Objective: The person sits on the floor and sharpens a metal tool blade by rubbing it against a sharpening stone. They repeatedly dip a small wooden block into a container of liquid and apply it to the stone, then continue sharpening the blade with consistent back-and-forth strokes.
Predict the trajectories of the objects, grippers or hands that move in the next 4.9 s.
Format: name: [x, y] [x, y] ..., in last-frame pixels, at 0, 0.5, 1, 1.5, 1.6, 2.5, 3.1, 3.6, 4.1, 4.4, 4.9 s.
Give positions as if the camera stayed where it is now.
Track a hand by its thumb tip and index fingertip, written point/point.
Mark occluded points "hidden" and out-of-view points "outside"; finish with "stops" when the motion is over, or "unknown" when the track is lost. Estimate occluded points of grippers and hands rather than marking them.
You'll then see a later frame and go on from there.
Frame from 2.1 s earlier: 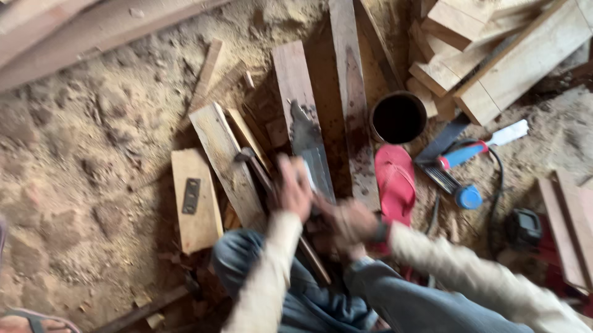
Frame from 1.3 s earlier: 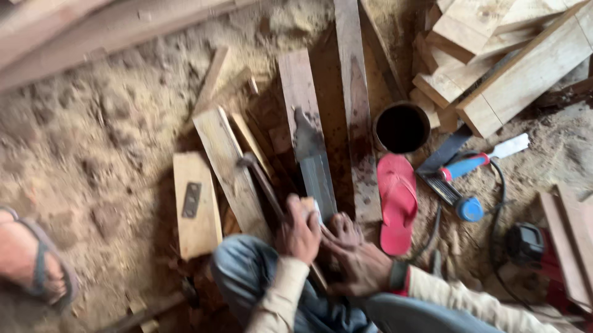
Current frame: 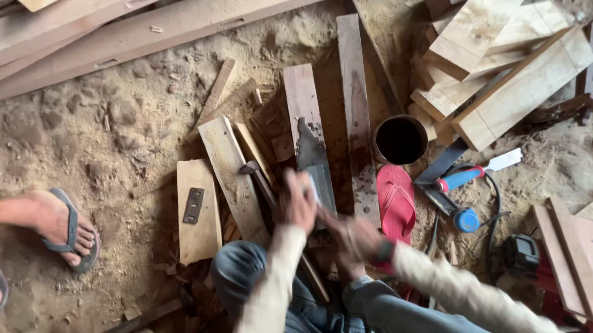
wooden block holding a metal planer blade: [305, 185] [306, 195] [307, 206] [309, 218] [309, 217] [308, 215] [304, 203] [305, 206] [311, 220] [298, 167] [306, 171]
left hand: [309, 182]/[295, 169] [307, 198]/[298, 190] [308, 206]/[293, 192] [312, 216]/[294, 197] [309, 209]/[296, 194] [309, 210]/[291, 191] [312, 206]/[297, 195] [309, 208]/[294, 194] [310, 216]/[294, 200] [298, 169]/[274, 155] [310, 168]/[293, 153]
right hand: [318, 261]/[314, 199] [328, 270]/[315, 213] [320, 280]/[315, 223] [323, 293]/[315, 230] [325, 285]/[315, 225] [324, 290]/[315, 230] [323, 279]/[315, 225] [320, 282]/[316, 227] [323, 295]/[314, 225] [315, 242]/[312, 185] [320, 248]/[316, 190]

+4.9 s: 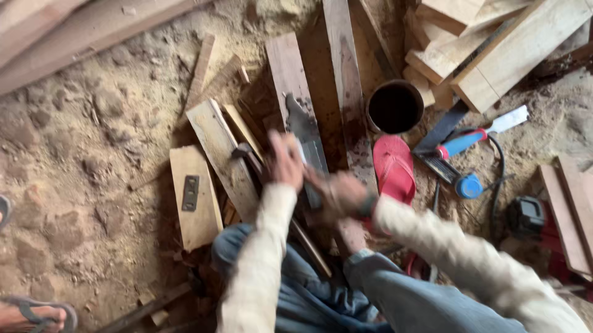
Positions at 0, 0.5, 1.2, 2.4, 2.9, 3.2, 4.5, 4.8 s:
wooden block holding a metal planer blade: [293, 148] [290, 157] [300, 171] [296, 155] [268, 116] [275, 135] [291, 178] [300, 183]
left hand: [297, 145]/[279, 132] [291, 154]/[284, 151] [300, 174]/[288, 163] [295, 152]/[282, 143] [264, 102]/[239, 95] [257, 121]/[243, 108] [279, 163]/[277, 148] [286, 170]/[282, 155]
right hand: [313, 222]/[304, 166] [316, 232]/[311, 175] [318, 246]/[310, 188] [312, 228]/[314, 173] [295, 160]/[291, 105] [310, 147]/[303, 131] [307, 155]/[302, 128] [323, 152]/[314, 126]

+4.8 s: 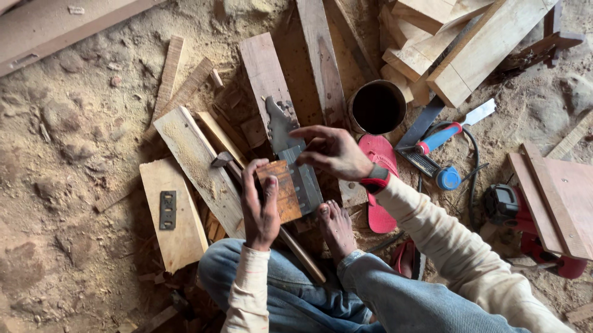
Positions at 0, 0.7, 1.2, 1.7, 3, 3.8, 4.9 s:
wooden block holding a metal planer blade: [286, 190] [272, 186] [279, 175] [280, 176] [274, 181] [275, 178] [274, 174]
left hand: [271, 177]/[264, 161] [259, 175]/[249, 160] [278, 173]/[253, 154] [282, 173]/[260, 154] [270, 180]/[251, 157] [266, 175]/[250, 159] [276, 179]/[266, 165]
right hand: [307, 155]/[295, 129] [369, 105]/[367, 104] [369, 102]/[358, 100] [290, 157]/[274, 149] [301, 179]/[297, 171] [305, 175]/[294, 166] [297, 177]/[298, 173]

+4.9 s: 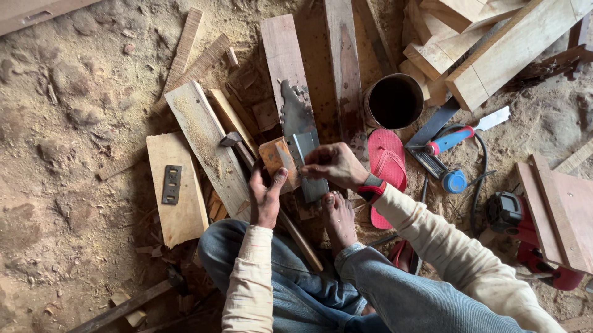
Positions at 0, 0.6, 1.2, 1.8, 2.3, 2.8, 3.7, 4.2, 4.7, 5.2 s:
wooden block holding a metal planer blade: [282, 164] [282, 167] [285, 168] [279, 136] [281, 136] [279, 139] [279, 136] [276, 134] [279, 136] [280, 143]
left hand: [284, 169]/[274, 153] [287, 171]/[259, 150] [294, 170]/[280, 146] [289, 142]/[276, 115] [289, 142]/[278, 118] [289, 146]/[277, 123] [290, 140]/[277, 115] [286, 140]/[274, 117] [288, 144]/[275, 127] [287, 154]/[277, 127]
right hand: [305, 169]/[305, 165] [309, 179]/[296, 157] [310, 179]/[292, 159] [307, 151]/[293, 127] [309, 152]/[294, 130] [302, 153]/[288, 132] [304, 149]/[290, 126] [301, 148]/[285, 122] [306, 149]/[290, 128] [305, 163]/[290, 139]

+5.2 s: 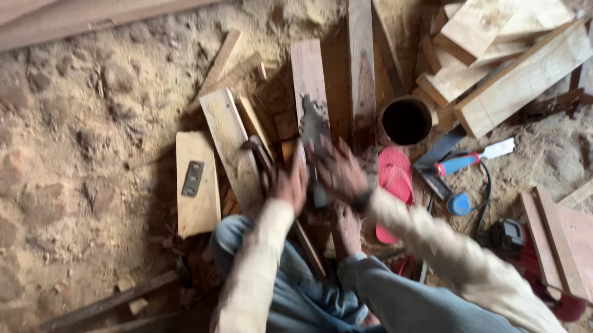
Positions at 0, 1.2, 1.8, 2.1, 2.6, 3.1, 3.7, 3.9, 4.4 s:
wooden block holding a metal planer blade: [296, 157] [295, 183] [293, 157] [299, 203] [291, 139] [294, 170] [294, 173] [293, 174] [292, 169]
left hand: [302, 168]/[294, 143] [306, 194]/[295, 169] [302, 165]/[292, 140] [311, 207]/[301, 182] [279, 137]/[282, 123] [284, 178]/[288, 162] [294, 169]/[274, 138] [294, 170]/[273, 141] [291, 166]/[268, 138]
right hand: [318, 179]/[306, 154] [320, 206]/[310, 183] [316, 174]/[303, 149] [326, 217]/[315, 196] [311, 152]/[298, 126] [315, 170]/[312, 168] [314, 163]/[306, 148] [316, 177]/[310, 154] [323, 191]/[317, 174]

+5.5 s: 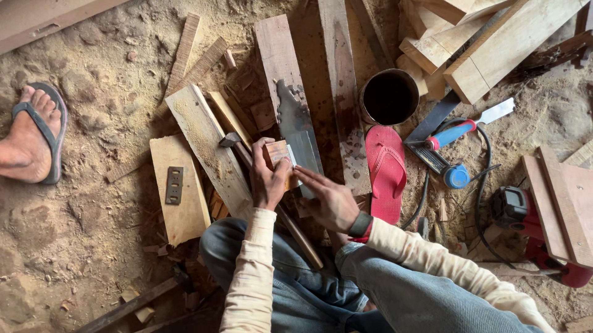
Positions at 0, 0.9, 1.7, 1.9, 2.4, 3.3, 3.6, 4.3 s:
wooden block holding a metal planer blade: [282, 160] [288, 181] [283, 154] [288, 165] [283, 149] [288, 162] [295, 187] [284, 142]
left hand: [283, 158]/[271, 140] [290, 172]/[280, 163] [289, 152]/[272, 143] [292, 158]/[285, 149] [286, 146]/[270, 132] [291, 160]/[268, 141] [298, 176]/[286, 166] [288, 136]/[276, 128]
right hand: [307, 198]/[300, 169] [307, 233]/[300, 184] [304, 228]/[298, 167] [307, 236]/[299, 172] [302, 220]/[298, 160] [298, 231]/[298, 162] [308, 251]/[302, 186] [298, 215]/[299, 156]

